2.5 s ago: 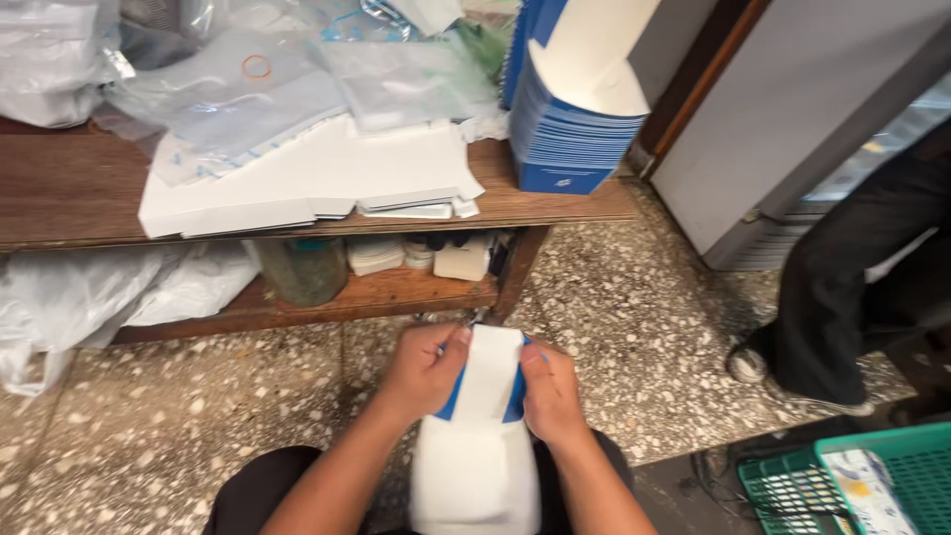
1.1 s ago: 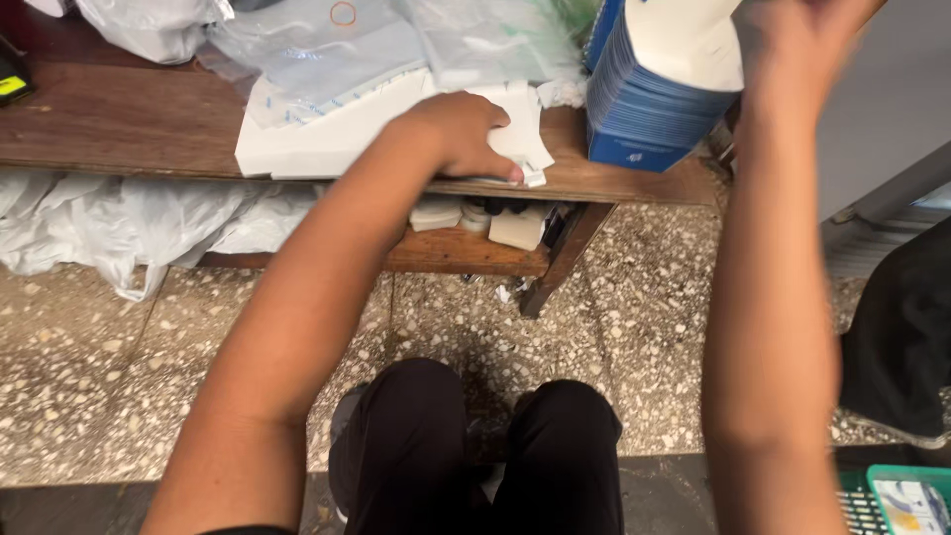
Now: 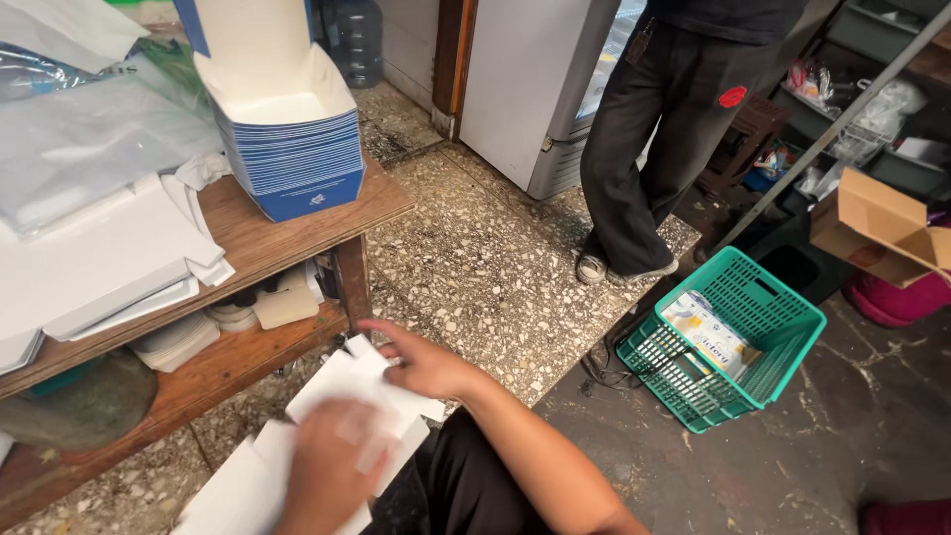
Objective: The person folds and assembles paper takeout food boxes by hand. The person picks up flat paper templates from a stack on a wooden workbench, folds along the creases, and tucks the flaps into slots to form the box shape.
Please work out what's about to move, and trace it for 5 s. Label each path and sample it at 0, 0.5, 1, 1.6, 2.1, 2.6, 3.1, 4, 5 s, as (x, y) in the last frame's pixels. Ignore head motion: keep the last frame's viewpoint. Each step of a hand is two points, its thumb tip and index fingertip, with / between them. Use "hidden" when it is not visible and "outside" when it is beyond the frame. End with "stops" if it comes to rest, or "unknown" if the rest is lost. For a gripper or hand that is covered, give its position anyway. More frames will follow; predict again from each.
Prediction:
blue and white Blue Turtle paper box template: (305, 453) (340, 426) (334, 404) (327, 401) (343, 394) (324, 398) (319, 366) (321, 419) (284, 414)
left hand: (387, 438)/(372, 406) (299, 386)/(302, 380) (290, 368)/(294, 364) (286, 377)/(282, 372) (288, 374)/(285, 364) (284, 372)/(283, 362) (299, 377)/(293, 368) (287, 372)/(267, 345) (287, 374)/(282, 364)
right hand: (388, 379)/(358, 334) (332, 360)/(321, 354) (320, 349)/(318, 342) (298, 373)/(298, 366) (304, 366)/(304, 362) (306, 362)/(303, 362) (307, 367)/(302, 369) (312, 363)/(309, 343) (327, 363)/(324, 346)

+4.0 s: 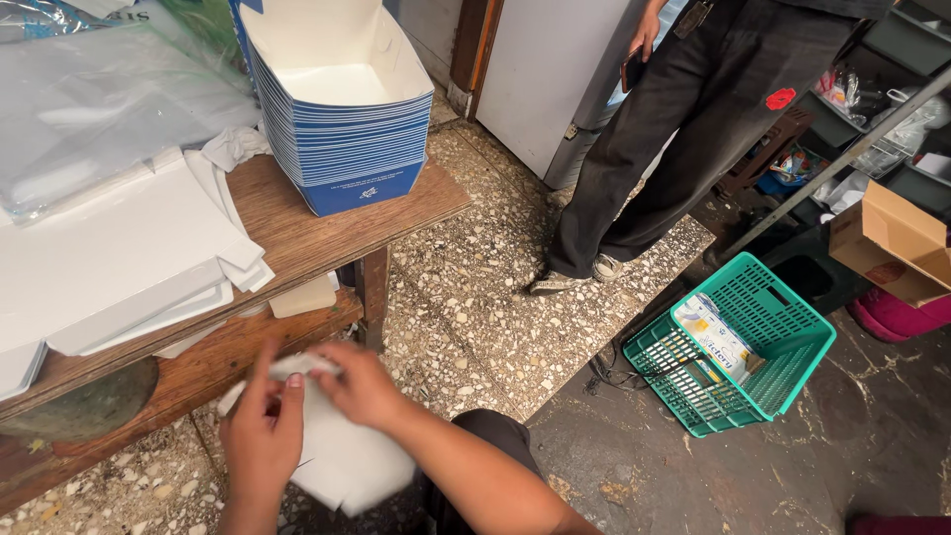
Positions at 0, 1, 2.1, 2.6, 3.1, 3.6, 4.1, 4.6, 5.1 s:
blue and white Blue Turtle paper box template: (330, 438) (297, 433) (258, 404) (246, 409) (254, 402) (248, 405) (301, 402) (208, 418) (185, 431)
left hand: (289, 383)/(266, 353) (289, 387)/(284, 375) (297, 391)/(293, 376) (301, 389)/(296, 378) (286, 387)/(292, 379) (293, 387)/(294, 388) (273, 393)/(277, 381) (122, 431)/(129, 419) (241, 400)/(247, 401)
right hand: (316, 374)/(312, 350) (332, 372)/(328, 352) (306, 396)/(300, 380) (318, 379)/(313, 372) (317, 383)/(318, 375) (303, 392)/(300, 383) (297, 401)/(286, 385) (263, 510)/(261, 412) (312, 408)/(284, 395)

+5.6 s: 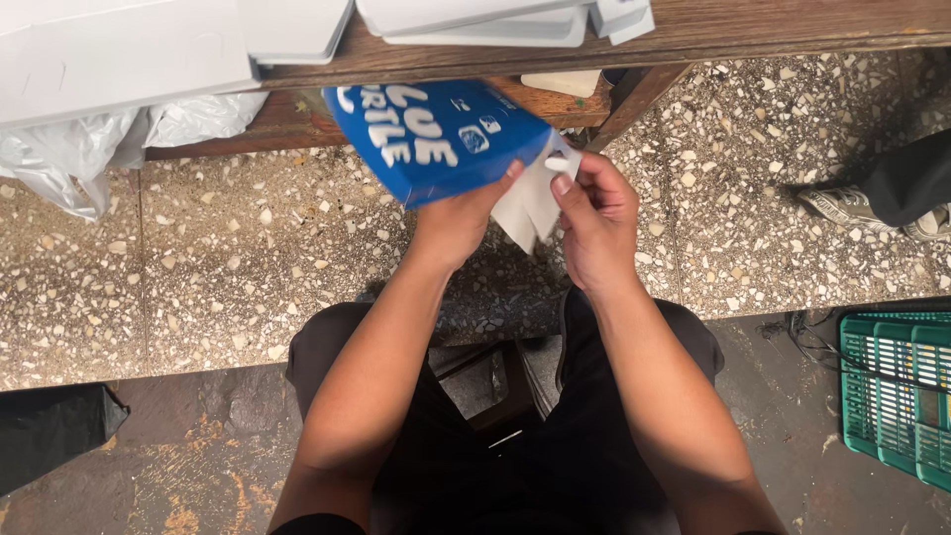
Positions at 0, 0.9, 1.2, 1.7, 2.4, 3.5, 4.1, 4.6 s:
blue and white Blue Turtle paper box template: (461, 149) (463, 167) (457, 172) (459, 184) (443, 161) (537, 147) (611, 142) (591, 158)
left hand: (514, 167)/(510, 151) (532, 181)/(530, 169) (537, 181)/(534, 178) (527, 182)/(529, 170) (506, 172)/(507, 164) (459, 144)/(454, 131) (518, 173)/(506, 164) (522, 165)/(528, 169)
right hand: (560, 178)/(558, 160) (553, 177)/(559, 168) (549, 178)/(548, 160) (548, 181)/(546, 168) (522, 203)/(529, 176) (555, 213)/(565, 227) (522, 199)/(543, 127) (578, 167)/(596, 168)

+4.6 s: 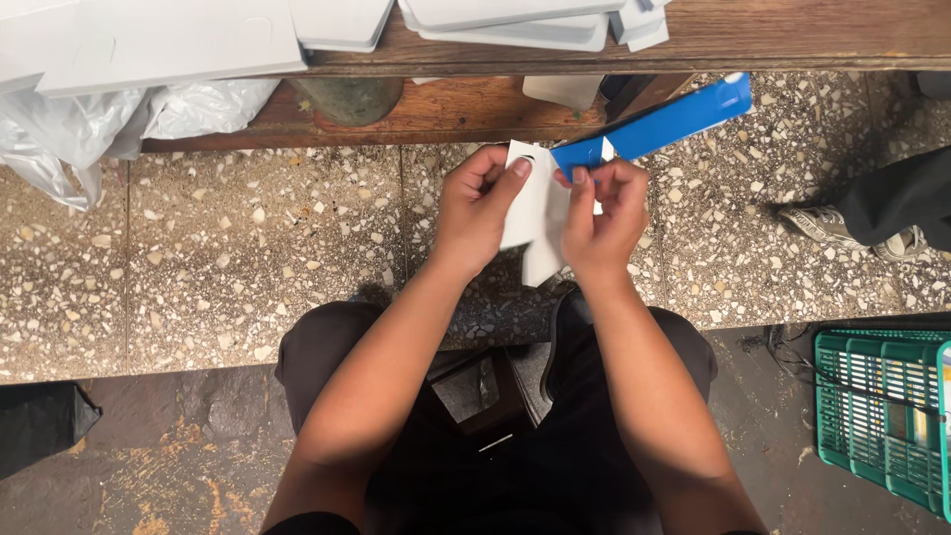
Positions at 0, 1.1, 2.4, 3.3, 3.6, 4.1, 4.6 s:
blue and white Blue Turtle paper box template: (594, 163) (620, 186) (617, 206) (545, 158) (574, 255) (530, 257) (536, 231)
left hand: (527, 167)/(532, 171) (545, 181)/(538, 169) (546, 197)/(549, 179) (485, 171)/(453, 123) (462, 178)/(483, 181) (498, 180)/(499, 189) (507, 185)/(504, 180)
right hand: (581, 171)/(598, 174) (561, 194)/(577, 161) (562, 186)/(569, 166) (614, 155)/(614, 158) (581, 145)/(584, 159) (559, 174)/(572, 165) (527, 193)/(533, 182)

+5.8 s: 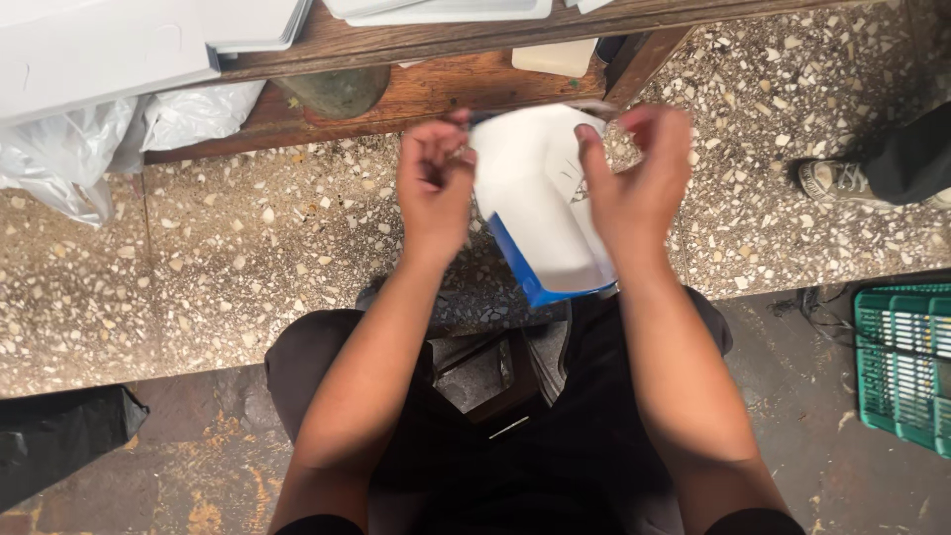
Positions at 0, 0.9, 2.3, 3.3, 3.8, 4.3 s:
blue and white Blue Turtle paper box template: (547, 201) (493, 225) (461, 137) (569, 192) (550, 267) (502, 225)
left hand: (474, 158)/(459, 134) (486, 164)/(474, 149) (518, 162)/(511, 149) (492, 166)/(507, 137) (519, 186)/(521, 167) (421, 124)/(440, 149)
right hand: (593, 135)/(626, 130) (539, 161)/(545, 156) (535, 167)/(539, 145) (618, 137)/(631, 95) (668, 157)/(582, 145) outside/(897, 136)

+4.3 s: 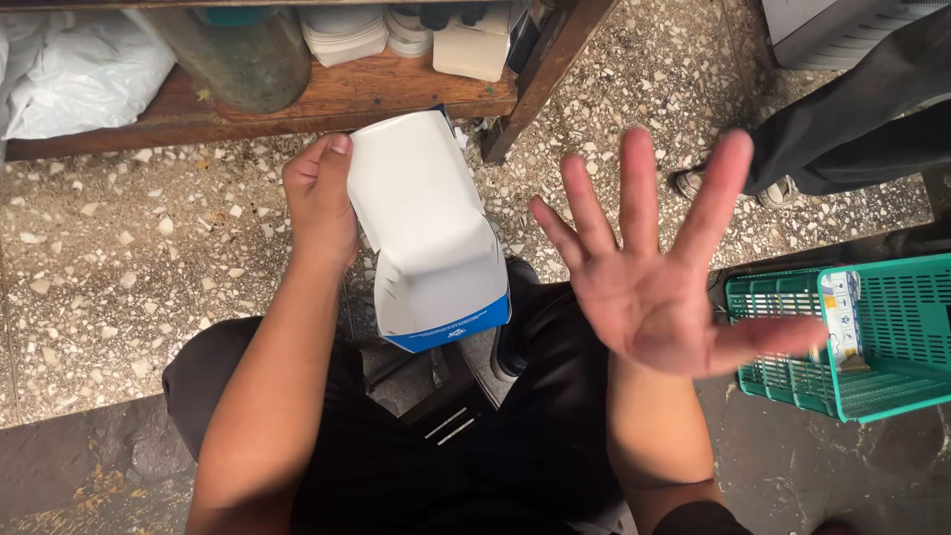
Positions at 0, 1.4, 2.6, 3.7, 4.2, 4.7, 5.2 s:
blue and white Blue Turtle paper box template: (428, 235) (581, 264) (428, 272) (424, 274) (428, 279) stops
left hand: (342, 137)/(363, 161) (187, 249)/(353, 121) (374, 180)/(358, 126) (375, 184)/(365, 130) (379, 185)/(369, 132) stops
right hand: (832, 328)/(736, 138) (622, 199)/(645, 152) (768, 300)/(685, 137) (717, 378)/(638, 181) (763, 355)/(668, 173) (824, 312)/(682, 157) (825, 278)/(672, 155)

